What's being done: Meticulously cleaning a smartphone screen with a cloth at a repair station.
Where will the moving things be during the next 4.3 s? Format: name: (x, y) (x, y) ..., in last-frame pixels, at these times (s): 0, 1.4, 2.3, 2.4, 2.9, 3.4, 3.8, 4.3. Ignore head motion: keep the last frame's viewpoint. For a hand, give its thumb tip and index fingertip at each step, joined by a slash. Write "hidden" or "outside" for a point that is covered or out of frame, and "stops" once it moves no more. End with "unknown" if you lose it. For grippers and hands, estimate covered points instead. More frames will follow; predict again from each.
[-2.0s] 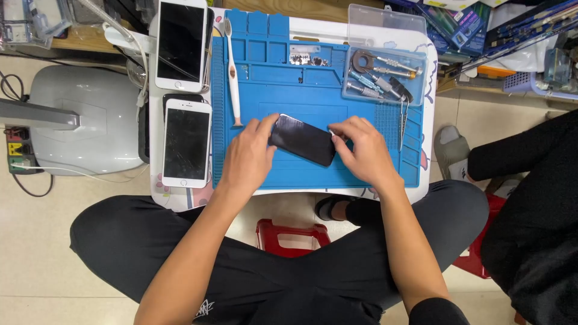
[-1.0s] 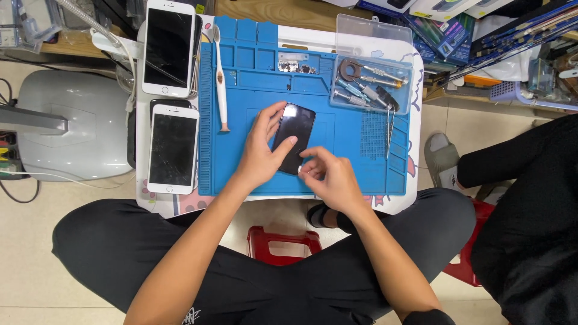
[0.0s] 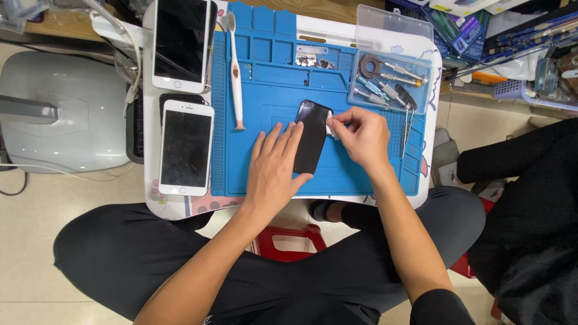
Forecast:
black smartphone: (310, 137) (312, 138) (317, 149) stops
white cleaning cloth: (330, 124) (341, 153) (330, 162) (327, 161) (328, 132) (327, 139) (330, 134) (334, 136)
left hand: (308, 176)/(303, 125) (283, 187)/(320, 112) (302, 193)/(324, 127) (301, 194)/(323, 126) stops
right hand: (334, 122)/(333, 121) (342, 150)/(342, 151) (328, 183)/(321, 170) (320, 186)/(317, 168) (312, 164)/(316, 138) (315, 172)/(318, 143) (318, 169)/(321, 139) (320, 172)/(325, 141)

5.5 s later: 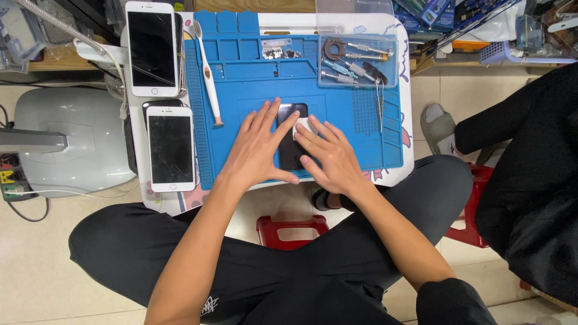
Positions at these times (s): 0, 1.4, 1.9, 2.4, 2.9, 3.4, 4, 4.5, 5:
black smartphone: (293, 137) (304, 136) (302, 136) (305, 136) (300, 134) (305, 138) (303, 136) (298, 135) (297, 135)
white cleaning cloth: (303, 127) (298, 113) (298, 112) (299, 112) (296, 109) (303, 117) (307, 133) (304, 134) (304, 138)
left hand: (298, 187)/(298, 112) (323, 151)/(298, 112) (322, 149)/(297, 111) (317, 149)/(298, 107) (317, 153)/(296, 110) (308, 142)/(289, 113) (309, 147)/(298, 124) (304, 144)/(294, 120) (298, 143)/(297, 133)

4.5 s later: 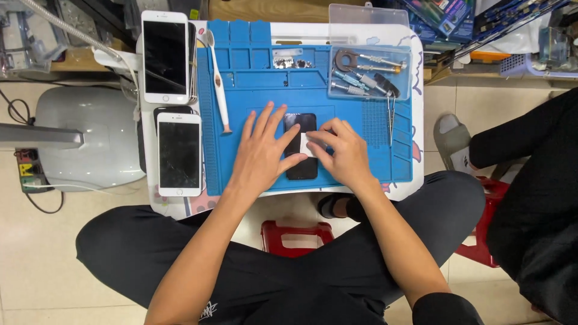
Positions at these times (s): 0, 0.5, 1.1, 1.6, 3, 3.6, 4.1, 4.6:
white cleaning cloth: (308, 144) (308, 148) (312, 144) (315, 161) (297, 136) (296, 122) (292, 133) (299, 141)
left hand: (307, 155)/(299, 130) (301, 153)/(301, 143) (304, 161)/(302, 152) (315, 160)/(312, 133) (270, 164)/(271, 140) (272, 177)/(274, 119) stops
right hand: (311, 143)/(311, 140) (311, 143)/(309, 143) (315, 146)/(313, 143) (318, 161)/(324, 159) (283, 156)/(286, 124) (268, 146)/(281, 106) (264, 163)/(277, 120) (271, 172)/(288, 128)

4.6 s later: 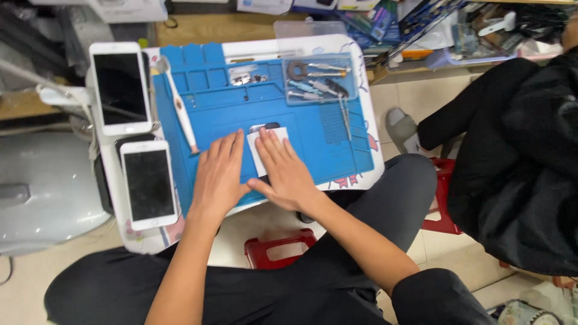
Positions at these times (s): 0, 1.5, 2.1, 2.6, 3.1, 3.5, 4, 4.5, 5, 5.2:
black smartphone: (268, 155) hidden (279, 160) (281, 164) (275, 161) (273, 159) (269, 158) stops
white cleaning cloth: (268, 150) (267, 141) (281, 156) (283, 157) (279, 156) (271, 145) (263, 139) (263, 139) (265, 149) (264, 144)
left hand: (248, 187)/(241, 133) (254, 192)/(242, 137) (284, 176)/(268, 139) (302, 120)/(288, 88) (291, 113)/(278, 84) (268, 107)/(261, 82) (279, 168)/(265, 134) (280, 172)/(267, 137) (285, 185)/(266, 147) (280, 176)/(266, 138)
right hand: (247, 184)/(256, 140) (245, 172)/(250, 131) (287, 177)/(286, 135) (287, 176)/(289, 162) (277, 187)/(287, 155) (273, 184)/(270, 150) (270, 170)/(265, 136) (265, 173)/(266, 137) (267, 187)/(269, 148) (263, 179)/(268, 143)

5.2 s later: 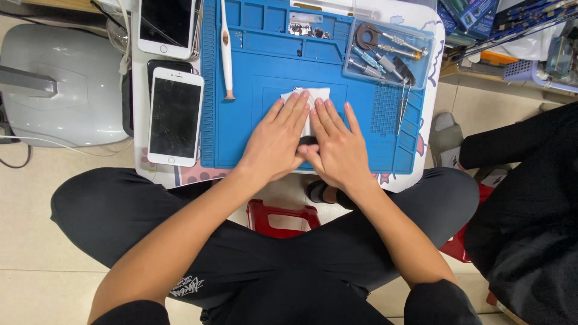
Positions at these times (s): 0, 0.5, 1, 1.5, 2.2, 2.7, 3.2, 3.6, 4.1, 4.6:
white cleaning cloth: (306, 111) (304, 107) (309, 106) (307, 107) (306, 106) (306, 134) (304, 151) (304, 158) (351, 128) (382, 121)
left hand: (312, 151)/(309, 105) (311, 147)/(307, 102) (317, 152)/(314, 100) (318, 155)/(314, 100) (312, 153)/(308, 99) (312, 186)/(310, 130) (309, 205)/(307, 148) (286, 177)/(300, 156) (319, 164)/(296, 113) (289, 154)/(298, 131)
right hand: (295, 149)/(310, 111) (296, 144)/(308, 105) (301, 147)/(314, 109) (300, 148)/(310, 110) (294, 142)/(308, 104) (293, 178)/(307, 137) (297, 193)/(310, 153) (313, 175)/(310, 170) (378, 111)/(362, 128) (395, 116)/(387, 121)

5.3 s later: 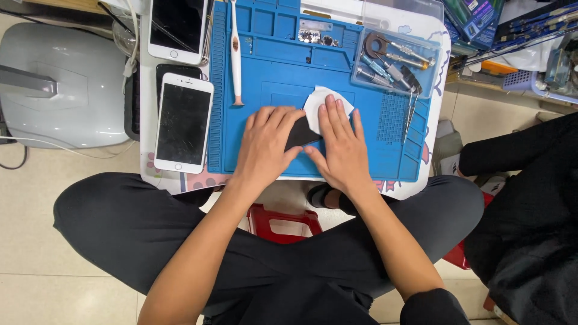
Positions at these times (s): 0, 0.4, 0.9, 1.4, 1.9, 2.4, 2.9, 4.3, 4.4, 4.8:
white cleaning cloth: (326, 109) (329, 110) (315, 113) (305, 118) (295, 117) (290, 127) (328, 110) (325, 99) (321, 104) (306, 119)
left hand: (297, 150)/(304, 114) (295, 150)/(304, 111) (278, 155)/(275, 109) (278, 155)/(268, 116) (279, 154)/(266, 117) (279, 154)/(266, 117) (279, 154)/(271, 114) stops
right hand: (302, 146)/(318, 105) (299, 147)/(321, 104) (284, 153)/(303, 110) (292, 146)/(299, 110) (271, 159)/(284, 113) (271, 175)/(280, 126) (299, 155)/(326, 107) (303, 125)/(320, 90) (290, 138)/(312, 99) (278, 163)/(295, 118)

